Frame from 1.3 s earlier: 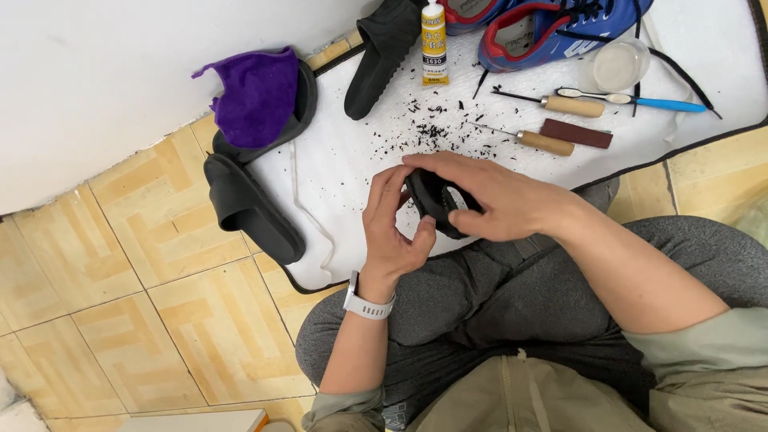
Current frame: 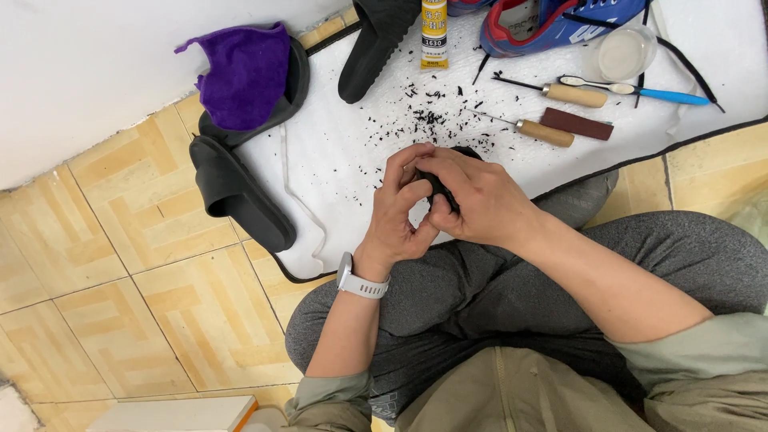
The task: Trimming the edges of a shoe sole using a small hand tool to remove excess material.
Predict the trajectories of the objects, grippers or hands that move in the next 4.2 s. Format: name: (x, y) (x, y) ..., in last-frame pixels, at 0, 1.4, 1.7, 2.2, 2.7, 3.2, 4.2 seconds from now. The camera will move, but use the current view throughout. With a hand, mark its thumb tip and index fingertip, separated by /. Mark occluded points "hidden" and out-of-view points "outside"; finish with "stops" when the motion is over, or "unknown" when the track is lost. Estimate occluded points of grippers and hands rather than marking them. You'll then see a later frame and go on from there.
black slide sandal: (446, 178) (429, 162) (430, 160) (430, 164) (432, 164) (425, 164) (413, 156)
wooden-handled tool with black shaft: (558, 91) (459, 202) (454, 196) (447, 197) (446, 201) (442, 208) (432, 196)
left hand: (436, 200)/(434, 196) (450, 184)/(395, 132) (449, 183)/(395, 132) (453, 182)/(401, 139) (455, 183)/(400, 146) (456, 181)/(399, 139) (445, 174)/(400, 137)
right hand: (434, 194)/(416, 161) (472, 206)/(481, 220) (462, 203)/(476, 216) (466, 203)/(468, 198) (472, 215)/(462, 200) (444, 220)/(436, 207) (445, 215)/(449, 202)

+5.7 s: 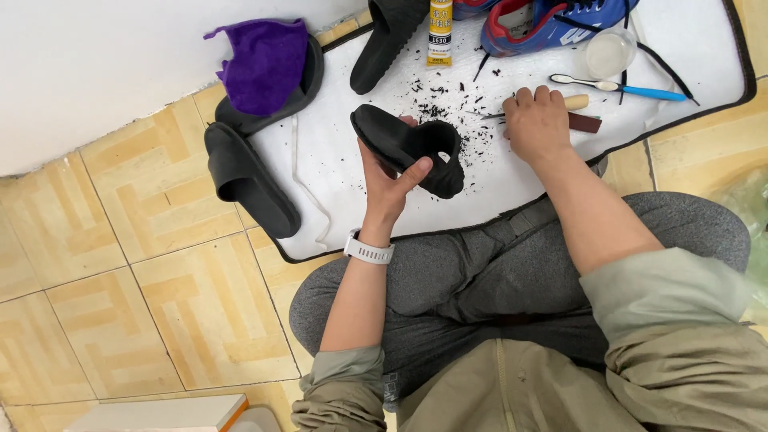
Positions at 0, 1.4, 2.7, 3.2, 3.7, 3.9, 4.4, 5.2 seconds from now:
black slide sandal: (409, 148) (384, 178) (391, 172) (384, 172) (382, 171) (397, 160) (411, 145) (421, 155)
wooden-handled awl with silver shaft: (503, 116) (412, 186) (417, 188) (421, 190) (416, 191) (424, 165) (436, 190) (438, 171)
left hand: (434, 162)/(388, 119) (341, 156)/(383, 142) (353, 159)/(391, 154) (347, 167)/(371, 150) (349, 167)/(369, 149) (410, 199)/(369, 136) (440, 155)/(381, 119) (451, 160)/(403, 133)
right hand: (513, 131)/(513, 108) (419, 201)/(393, 168) (420, 217)/(426, 217) (428, 221)/(433, 214) (425, 218)/(434, 216) (429, 185)/(434, 193) (435, 202)/(423, 177) (447, 193)/(442, 208)

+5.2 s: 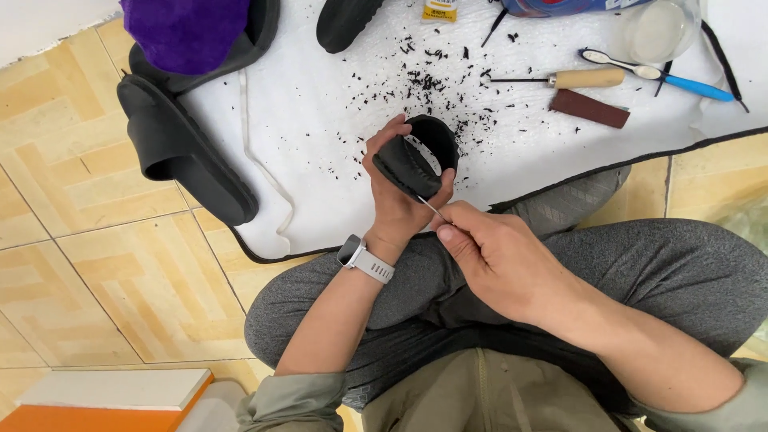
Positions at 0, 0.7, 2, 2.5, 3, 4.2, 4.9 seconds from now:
black slide sandal: (414, 160) (419, 150) (412, 142) (414, 132) (407, 118) (425, 150) (420, 139)
wooden-handled awl with silver shaft: (442, 216) (444, 202) (436, 196) (436, 168) (431, 149) (453, 188) (451, 167)
left hand: (451, 167)/(392, 130) (462, 170)/(389, 121) (429, 149)/(394, 111) (448, 153)/(408, 114) (442, 153)/(408, 121) (446, 157)/(412, 118) (439, 154)/(409, 100)
right hand: (446, 225)/(438, 237) (455, 210)/(435, 220) (431, 205)/(419, 197) (446, 178)/(422, 188) (440, 151)/(411, 160) (452, 191)/(454, 221) (460, 165)/(448, 210)

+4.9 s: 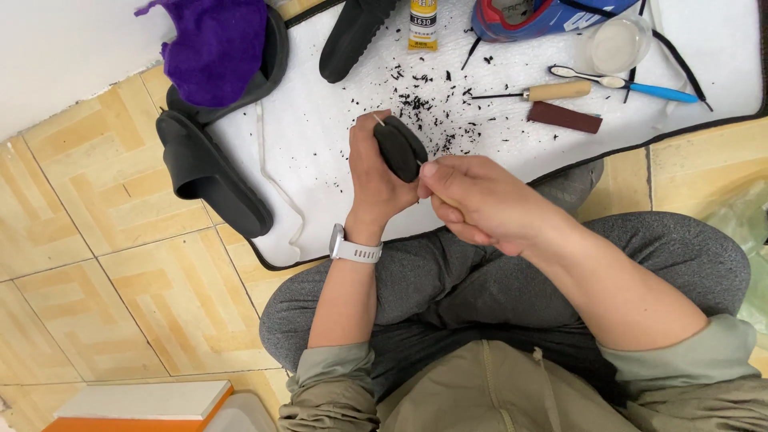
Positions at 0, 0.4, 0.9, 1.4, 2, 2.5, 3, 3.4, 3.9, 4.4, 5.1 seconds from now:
black slide sandal: (400, 146) (393, 152) (398, 153) (399, 154) (397, 148) (395, 144) (375, 147) (384, 148) (387, 148) (398, 146) (374, 149)
wooden-handled awl with silver shaft: (421, 166) (415, 189) (418, 192) (416, 183) (420, 181) (422, 181) (458, 186) (439, 192) (429, 190) (437, 178) (445, 179)
left hand: (418, 160)/(386, 113) (409, 154)/(379, 123) (414, 156)/(382, 129) (417, 160)/(386, 129) (415, 158)/(382, 126) (412, 154)/(378, 124) (406, 134)/(347, 115) (413, 158)/(374, 129) (416, 158)/(361, 117) (420, 167)/(386, 133) (389, 148)/(358, 119)
right hand: (428, 163)/(421, 203) (422, 193)/(422, 229) (408, 199)/(417, 207) (411, 193)/(413, 206) (418, 184)/(426, 208) (418, 191)/(439, 204) (461, 194)/(446, 217) (436, 194)/(447, 214) (423, 192)/(441, 212) (437, 176)/(461, 201) (443, 186)/(447, 179)

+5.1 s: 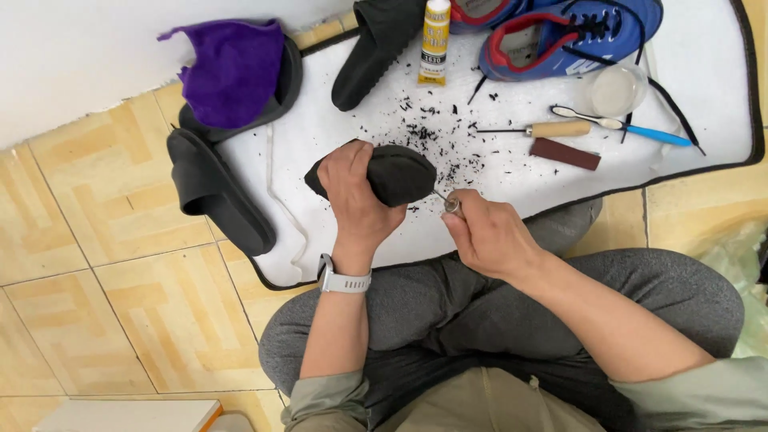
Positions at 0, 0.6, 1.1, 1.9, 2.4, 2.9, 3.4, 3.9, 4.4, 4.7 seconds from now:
black slide sandal: (384, 174) (400, 175) (411, 176) (405, 171) (401, 172) (400, 170) (387, 169) (370, 169) (381, 169) (378, 176)
wooden-handled awl with silver shaft: (451, 205) (454, 206) (460, 198) (438, 209) (428, 199) (427, 196) (440, 192) stops
left hand: (398, 172)/(371, 145) (413, 186)/(383, 146) (419, 196)/(400, 151) (430, 173)/(388, 153) (424, 174)/(381, 157) (421, 172)/(378, 157) (423, 159)/(371, 152) (407, 160)/(362, 158) (416, 167)/(373, 151) (408, 174)/(368, 150)
right hand: (449, 212)/(453, 205) (459, 208)/(446, 227) (464, 198)/(454, 222) (429, 212)/(440, 221) (432, 202)/(435, 226) (415, 191)/(435, 214) (433, 195)/(444, 198) (437, 197)/(447, 204) (452, 193)/(457, 214) (451, 191)/(456, 218)

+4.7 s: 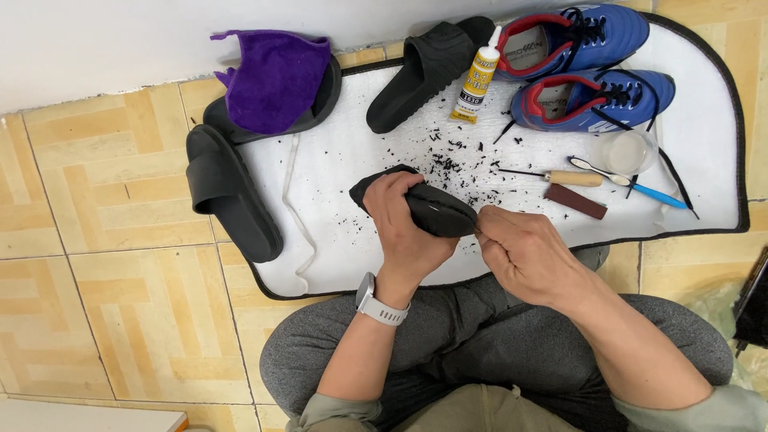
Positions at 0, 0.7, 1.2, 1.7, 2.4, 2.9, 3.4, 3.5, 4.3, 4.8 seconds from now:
black slide sandal: (422, 204) (421, 212) (321, 211) (449, 204) (427, 220) (432, 193) (450, 190) (446, 195) (390, 213) (451, 233)
wooden-handled awl with silver shaft: (476, 226) (471, 228) (521, 202) (514, 240) (516, 226) (520, 263) (522, 268) (519, 281) (487, 172) (496, 180)
left hand: (448, 205)/(421, 180) (446, 221)/(414, 185) (349, 198)/(297, 187) (476, 219)/(434, 194) (459, 218)/(437, 192) (461, 218)/(431, 230) (475, 232)/(468, 247) (466, 230)/(457, 257) (418, 206)/(334, 182) (465, 239)/(400, 155)
right hand: (489, 227)/(489, 252) (489, 231)/(487, 253) (543, 223)/(508, 195) (470, 244)/(467, 212) (489, 228)/(470, 208) (470, 258)/(464, 241) (481, 258)/(472, 230) (485, 261)/(472, 239) (507, 203)/(496, 173) (471, 190)/(468, 163)

